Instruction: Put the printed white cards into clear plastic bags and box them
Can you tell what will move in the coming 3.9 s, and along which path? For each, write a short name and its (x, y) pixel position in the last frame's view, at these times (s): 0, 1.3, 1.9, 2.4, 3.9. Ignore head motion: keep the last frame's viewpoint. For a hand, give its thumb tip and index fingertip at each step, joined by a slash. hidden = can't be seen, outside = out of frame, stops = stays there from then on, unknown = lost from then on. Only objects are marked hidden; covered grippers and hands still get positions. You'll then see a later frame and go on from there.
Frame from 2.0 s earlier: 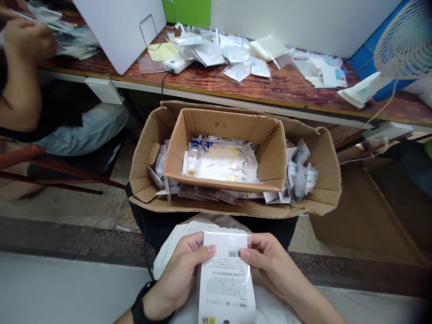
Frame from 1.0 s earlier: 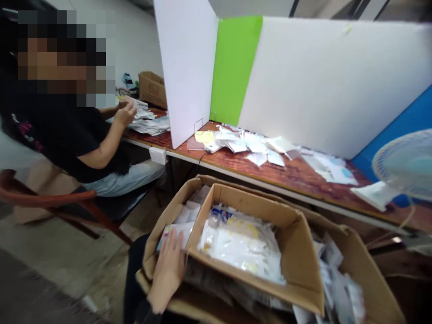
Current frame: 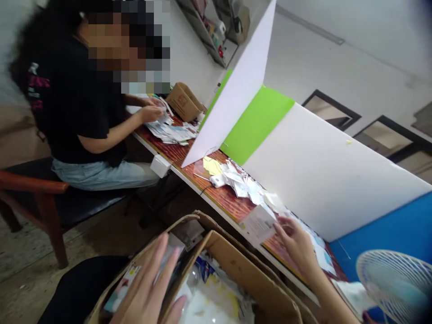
printed white card in clear bag: (259, 225) outside outside outside hidden

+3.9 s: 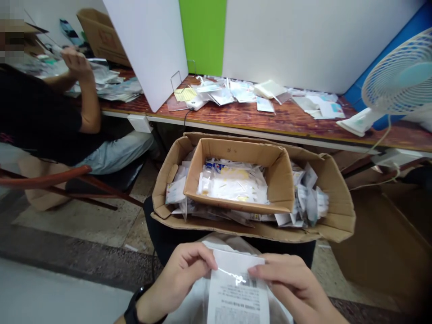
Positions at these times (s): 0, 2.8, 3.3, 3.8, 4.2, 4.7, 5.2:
printed white card in clear bag: (265, 105) (265, 105) (266, 109) (256, 172) (277, 186) (287, 190) (284, 195)
right hand: (270, 278)/(255, 272) (265, 119)/(266, 111) (259, 113)/(261, 109) (290, 131)/(286, 131) (354, 161)/(331, 140) (350, 142)/(338, 124) (343, 140)/(321, 141)

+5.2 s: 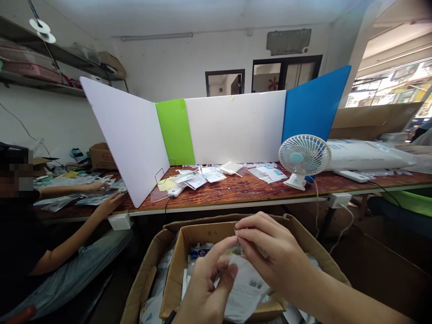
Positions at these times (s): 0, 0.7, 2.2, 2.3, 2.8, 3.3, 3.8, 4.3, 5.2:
printed white card in clear bag: (242, 286) (196, 287) outside outside outside outside outside outside outside
left hand: (240, 266)/(234, 241) (188, 252)/(187, 249) outside outside outside outside outside outside outside
right hand: (244, 239)/(233, 243) (232, 257)/(231, 261) outside outside outside outside outside outside outside

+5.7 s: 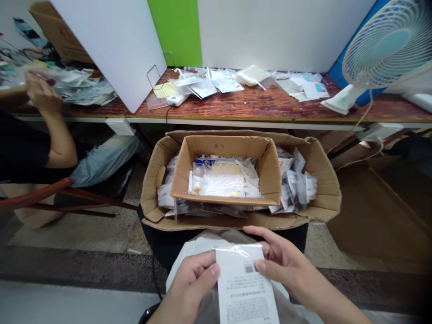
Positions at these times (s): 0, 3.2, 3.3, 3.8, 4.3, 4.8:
printed white card in clear bag: hidden (191, 130) (188, 137) (194, 138) (204, 169) (189, 193)
left hand: (222, 264)/(238, 253) (143, 90)/(176, 99) (150, 91)/(179, 97) (189, 122)/(213, 88) (190, 145)/(198, 135) (173, 171)/(180, 172)

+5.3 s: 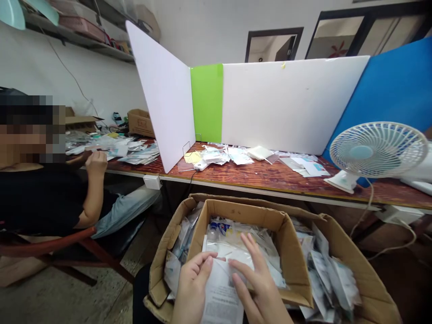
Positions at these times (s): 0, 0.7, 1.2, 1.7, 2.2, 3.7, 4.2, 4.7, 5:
printed white card in clear bag: (223, 295) outside outside outside outside hidden hidden hidden hidden
printed white card in clear bag: hidden hidden hidden hidden hidden (213, 158) (217, 157) (246, 189) (253, 213)
left hand: (214, 255)/(217, 256) outside outside outside outside unknown
right hand: (240, 274)/(235, 257) outside outside outside outside unknown

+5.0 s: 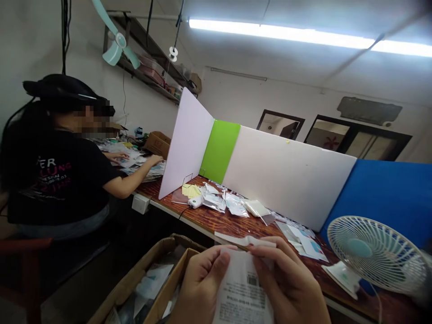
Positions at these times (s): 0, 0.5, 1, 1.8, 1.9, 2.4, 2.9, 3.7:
printed white card in clear bag: (242, 288) outside outside outside outside outside hidden hidden
left hand: (232, 246)/(243, 248) (233, 261)/(241, 265) outside/(256, 293) (178, 278)/(176, 278) (183, 280)/(180, 280) outside unknown
right hand: (256, 256)/(249, 254) (262, 305)/(245, 273) outside outside (229, 323)/(224, 322) outside unknown

